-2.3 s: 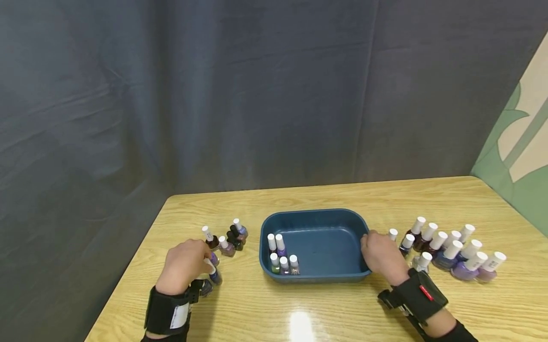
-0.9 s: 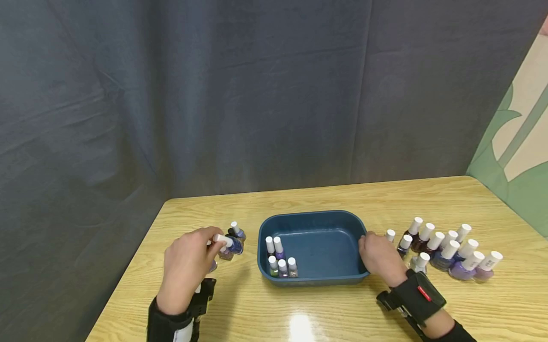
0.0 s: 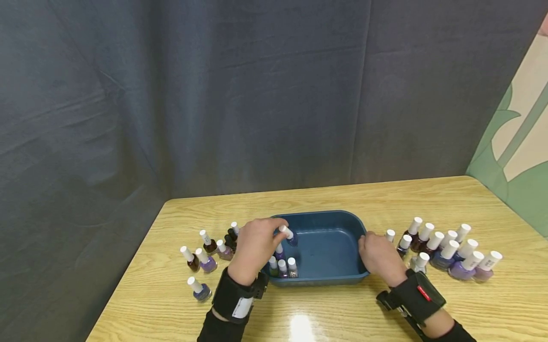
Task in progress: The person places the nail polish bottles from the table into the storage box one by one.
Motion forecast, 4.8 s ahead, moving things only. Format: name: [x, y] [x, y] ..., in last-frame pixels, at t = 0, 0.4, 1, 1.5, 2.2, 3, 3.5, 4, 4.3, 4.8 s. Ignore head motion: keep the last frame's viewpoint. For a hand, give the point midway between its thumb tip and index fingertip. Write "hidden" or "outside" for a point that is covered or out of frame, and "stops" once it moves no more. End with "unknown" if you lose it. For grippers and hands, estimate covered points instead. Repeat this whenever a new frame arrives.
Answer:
navy blue nail polish bottle: [290, 237] [291, 247] stops
left hand: [295, 231] [298, 237] [294, 240] [293, 242] [294, 242] [286, 235] [226, 228] [201, 271] [208, 280] [207, 285]

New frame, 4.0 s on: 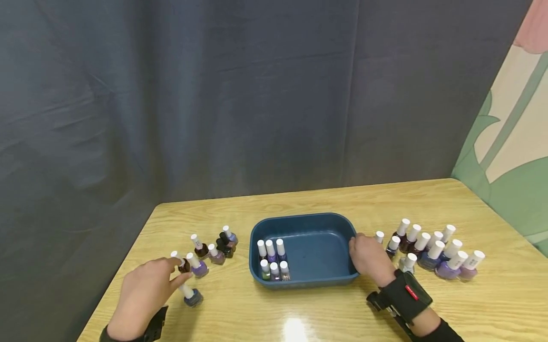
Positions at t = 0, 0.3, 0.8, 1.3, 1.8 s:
slate blue nail polish bottle: [192, 295] [192, 295] [193, 296] [201, 273] [239, 229]
left hand: [192, 275] [199, 285] [198, 290] [201, 271] [241, 226]

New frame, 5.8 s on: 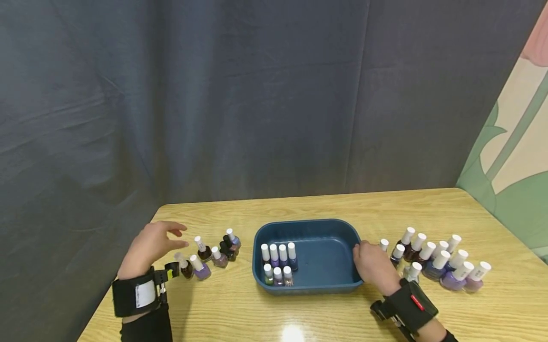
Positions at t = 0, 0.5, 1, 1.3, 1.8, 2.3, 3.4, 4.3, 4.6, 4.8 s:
dark red nail polish bottle: [185, 267] [185, 267] [185, 268] [175, 262] [197, 235] [244, 235] [307, 247] [301, 254] stops
left hand: [194, 238] [189, 257] [186, 259] [178, 254] [197, 230] [244, 226] [316, 242] [306, 248] stops

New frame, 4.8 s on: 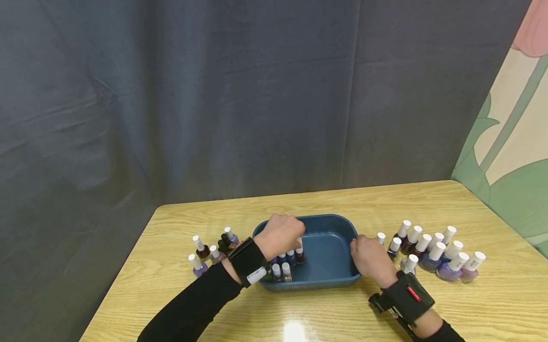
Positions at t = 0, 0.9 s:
left hand: [305, 245] [249, 212]

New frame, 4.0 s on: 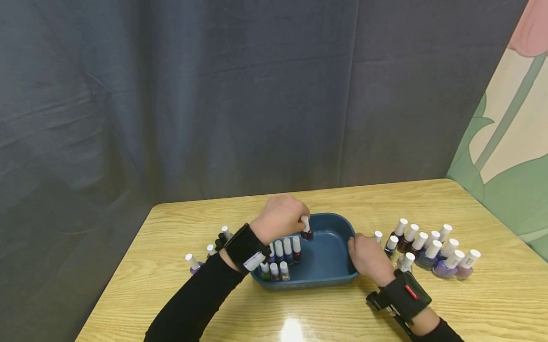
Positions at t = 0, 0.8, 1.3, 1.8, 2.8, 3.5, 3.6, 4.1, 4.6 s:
purple nail polish bottle: [193, 264] [193, 264] [193, 264] [193, 264] [193, 264] [196, 266] [197, 266] [196, 260] [228, 246]

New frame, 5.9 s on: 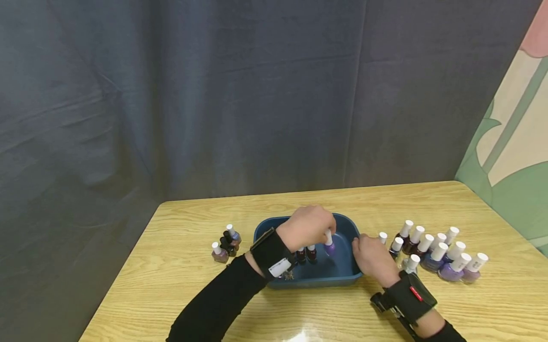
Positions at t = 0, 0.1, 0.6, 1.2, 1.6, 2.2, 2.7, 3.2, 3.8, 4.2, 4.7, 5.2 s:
purple nail polish bottle: [330, 244] [328, 245] [318, 246] stops
mauve nail polish bottle: [219, 253] [219, 253] [219, 253] [219, 253] [219, 253] [219, 253] [219, 253] [218, 254] [218, 254] [217, 255] [225, 247] [248, 242]
left hand: [336, 236] [335, 237] [326, 237] [326, 242] [331, 238] [262, 226] [220, 242] [224, 250] [224, 248] [222, 248] [229, 242] [251, 234]

